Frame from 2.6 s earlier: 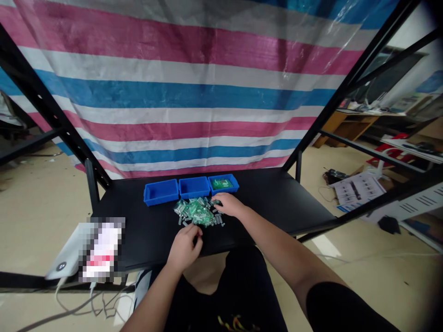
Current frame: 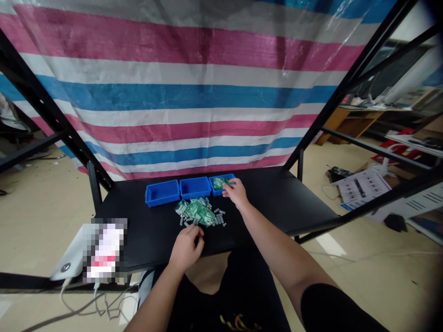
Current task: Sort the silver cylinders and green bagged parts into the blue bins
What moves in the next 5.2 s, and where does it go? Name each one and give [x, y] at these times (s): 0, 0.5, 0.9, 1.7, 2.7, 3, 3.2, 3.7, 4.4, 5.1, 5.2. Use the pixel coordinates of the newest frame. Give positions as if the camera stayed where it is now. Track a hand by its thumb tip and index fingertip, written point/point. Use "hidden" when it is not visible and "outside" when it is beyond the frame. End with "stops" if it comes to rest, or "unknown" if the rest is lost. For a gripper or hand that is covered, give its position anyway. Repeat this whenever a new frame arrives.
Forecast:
green bagged part: hidden [208, 218] [209, 215] [219, 184] hidden hidden hidden hidden hidden hidden hidden
green bagged part: hidden hidden hidden hidden [204, 203] [216, 181] [221, 183] hidden hidden hidden hidden
right hand: [223, 184]/[227, 182] [220, 186]/[218, 184] [211, 220]/[207, 212] [220, 187]/[218, 187] [203, 203]/[201, 200] [222, 181]/[219, 178] [227, 183]/[223, 181] [209, 195]/[207, 192] [224, 179]/[223, 179] [216, 194]/[214, 191] [204, 207]/[203, 202]

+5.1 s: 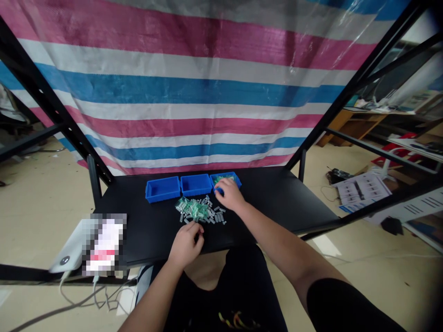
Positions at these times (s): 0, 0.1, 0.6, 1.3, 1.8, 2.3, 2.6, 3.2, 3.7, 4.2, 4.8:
green bagged part: hidden [203, 205] [214, 186] [224, 181] hidden hidden hidden hidden hidden hidden hidden
green bagged part: hidden hidden hidden hidden hidden [191, 206] [191, 206] [191, 206] [192, 205] [217, 181] [230, 182]
right hand: [217, 191]/[215, 188] [204, 204]/[204, 199] [217, 187]/[213, 186] [233, 180]/[227, 179] [230, 188]/[229, 184] [226, 190]/[226, 177] [228, 185]/[227, 180] [226, 187]/[227, 183] [190, 212]/[189, 198] [219, 182]/[220, 176] [234, 177]/[235, 179]

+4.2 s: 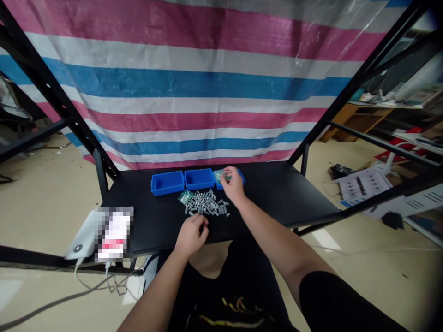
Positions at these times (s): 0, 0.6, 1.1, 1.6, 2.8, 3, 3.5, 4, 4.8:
green bagged part: [221, 175] [233, 176] [232, 177] hidden hidden hidden hidden hidden hidden
green bagged part: [185, 197] [185, 197] [185, 197] [186, 198] [212, 209] [211, 205] [235, 177] [233, 176] hidden
left hand: [204, 226]/[208, 226] [204, 226]/[208, 226] [204, 226]/[208, 226] [189, 207]/[185, 202] [203, 209]/[206, 208] [202, 208]/[201, 207] [191, 202]/[192, 203] [190, 202]/[191, 203] [191, 203]/[192, 199]
right hand: [223, 177]/[224, 170] [237, 172]/[238, 173] [238, 171]/[238, 174] [253, 184]/[251, 184] [213, 213]/[209, 205] [218, 202]/[214, 202] [240, 179]/[237, 179] [237, 185]/[233, 179] [216, 215]/[227, 197]

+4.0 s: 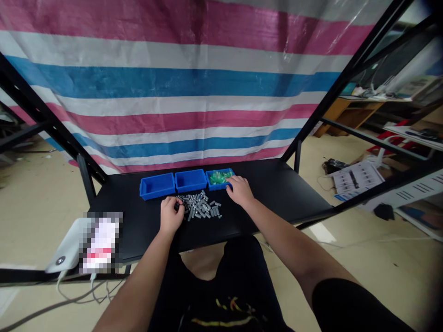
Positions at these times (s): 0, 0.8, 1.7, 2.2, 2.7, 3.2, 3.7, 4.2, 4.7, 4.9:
silver cylinder: hidden hidden hidden hidden [211, 196] [210, 197] [200, 182] stops
left hand: [180, 205]/[182, 206] [181, 206]/[182, 202] [183, 203]/[181, 193] [181, 202]/[180, 196] [181, 203]/[180, 197] [181, 189]/[180, 180] [179, 190]/[181, 187] [175, 194]/[177, 189] [176, 204]/[177, 203] [176, 204]/[178, 203]
right hand: [228, 185]/[225, 180] [207, 217]/[218, 198] [210, 204]/[206, 197] [210, 200]/[208, 198] [214, 197]/[212, 197] [212, 198]/[211, 197] [208, 182]/[206, 181] [210, 201]/[209, 199] [212, 197]/[212, 197] [216, 193]/[216, 193]

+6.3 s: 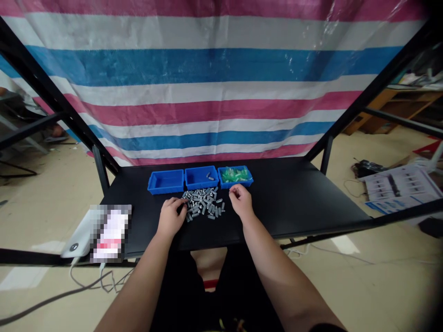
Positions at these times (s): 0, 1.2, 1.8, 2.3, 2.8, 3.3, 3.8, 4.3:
short silver cylinder: [186, 201] [174, 181] stops
bunch of silver cylinders: hidden [216, 202] [212, 180] [212, 178] [208, 176] stops
short silver cylinder: hidden hidden hidden hidden [185, 200] [185, 196] [178, 189] [170, 181]
left hand: [185, 206]/[188, 202] [175, 197]/[177, 197] [182, 204]/[185, 203] [182, 205]/[185, 204] [186, 203]/[189, 198] [184, 199]/[186, 197] [173, 181]/[170, 176] [230, 207]/[230, 201]
right hand: [230, 192]/[229, 191] [221, 204]/[217, 202] [214, 183]/[212, 179] [214, 175]/[217, 174] unknown

